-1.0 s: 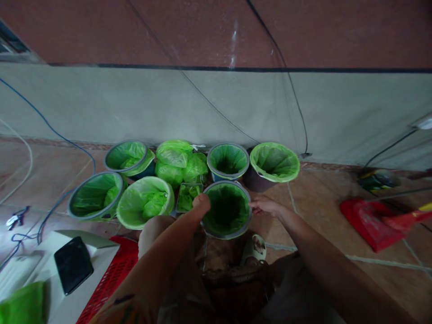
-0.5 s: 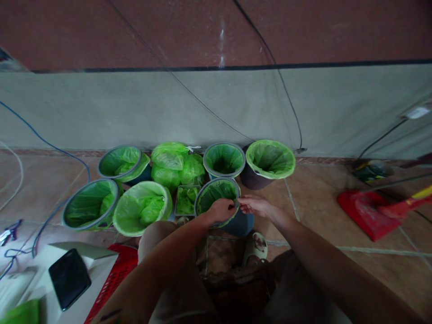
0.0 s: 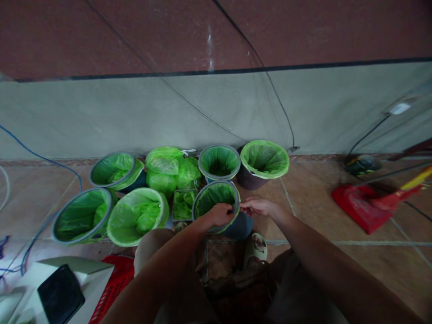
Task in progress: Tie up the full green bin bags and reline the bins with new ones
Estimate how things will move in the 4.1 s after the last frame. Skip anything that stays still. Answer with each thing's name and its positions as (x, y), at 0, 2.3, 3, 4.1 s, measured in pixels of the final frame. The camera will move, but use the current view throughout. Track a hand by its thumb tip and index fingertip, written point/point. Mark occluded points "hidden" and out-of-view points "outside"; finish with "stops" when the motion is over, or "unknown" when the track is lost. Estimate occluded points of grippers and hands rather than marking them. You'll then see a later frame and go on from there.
blue bin with grey rim and green liner: (222, 210) (222, 216) (222, 219) (217, 220)
left hand: (234, 216)/(232, 218) (234, 235)/(232, 234) (233, 245)/(233, 242) (222, 200)/(223, 206)
right hand: (237, 207)/(241, 208) (236, 198)/(235, 202) (241, 191)/(238, 201) (227, 211)/(232, 212)

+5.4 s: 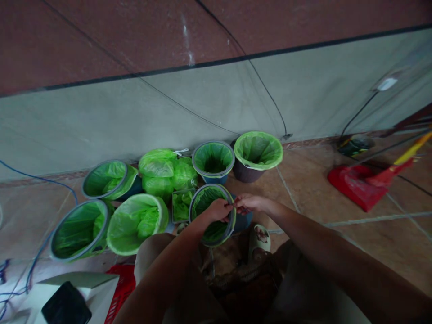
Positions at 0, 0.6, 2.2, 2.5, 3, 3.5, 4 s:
blue bin with grey rim and green liner: (219, 214) (221, 217) (220, 218) (215, 202) (215, 206) (218, 208) (220, 210)
left hand: (233, 208)/(233, 214) (236, 221)/(235, 223) (227, 245)/(224, 242) (219, 212)/(218, 213) (230, 206)/(230, 211) (235, 215)/(234, 216) (237, 220)/(234, 220)
right hand: (233, 209)/(233, 208) (231, 203)/(235, 205) (229, 207)/(233, 205) (226, 212)/(228, 208) (232, 218)/(235, 218) (230, 199)/(233, 199) (230, 193)/(232, 196)

